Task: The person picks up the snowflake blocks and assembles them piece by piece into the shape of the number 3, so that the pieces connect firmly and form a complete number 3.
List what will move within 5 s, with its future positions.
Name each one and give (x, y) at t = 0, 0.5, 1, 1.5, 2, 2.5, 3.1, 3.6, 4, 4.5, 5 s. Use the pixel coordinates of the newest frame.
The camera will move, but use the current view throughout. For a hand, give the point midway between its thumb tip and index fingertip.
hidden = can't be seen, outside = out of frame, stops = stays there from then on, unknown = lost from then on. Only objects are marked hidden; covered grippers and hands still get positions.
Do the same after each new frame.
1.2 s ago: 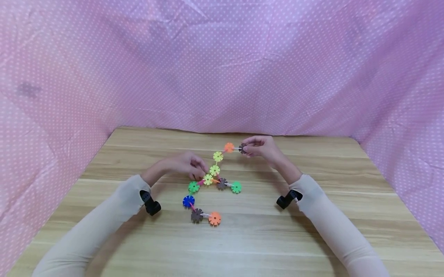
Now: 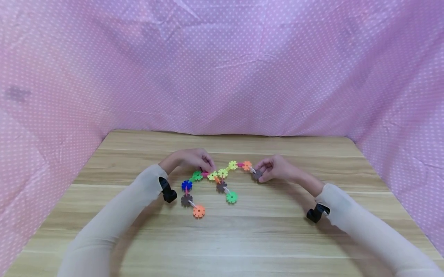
multicolored snowflake block assembly shaped like a 3: (216, 177) (218, 175) (218, 175) (218, 174) (222, 173) (227, 173) (231, 173) (231, 174) (231, 174) (230, 174) (234, 174)
left hand: (210, 173) (214, 170) (194, 166) (184, 176) (190, 173) (198, 169) (205, 160) (195, 158) (187, 171) (192, 181) (196, 173)
right hand: (257, 178) (259, 183) (258, 171) (250, 170) (255, 174) (261, 183) (261, 197) (262, 187) (254, 178) (251, 182) (253, 188)

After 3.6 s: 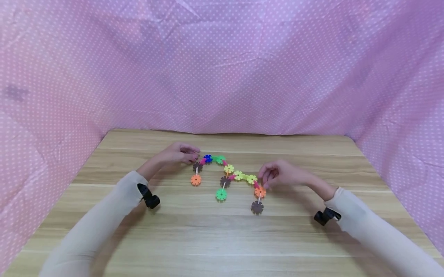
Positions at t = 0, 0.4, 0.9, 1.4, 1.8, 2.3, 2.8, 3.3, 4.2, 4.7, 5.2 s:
left hand: (195, 156) (187, 170) (192, 180) (195, 172) (201, 164) (204, 165) (207, 162) (207, 160) (209, 156) stops
right hand: (262, 186) (254, 177) (251, 181) (253, 186) (254, 189) (252, 194) (248, 197) (242, 200) stops

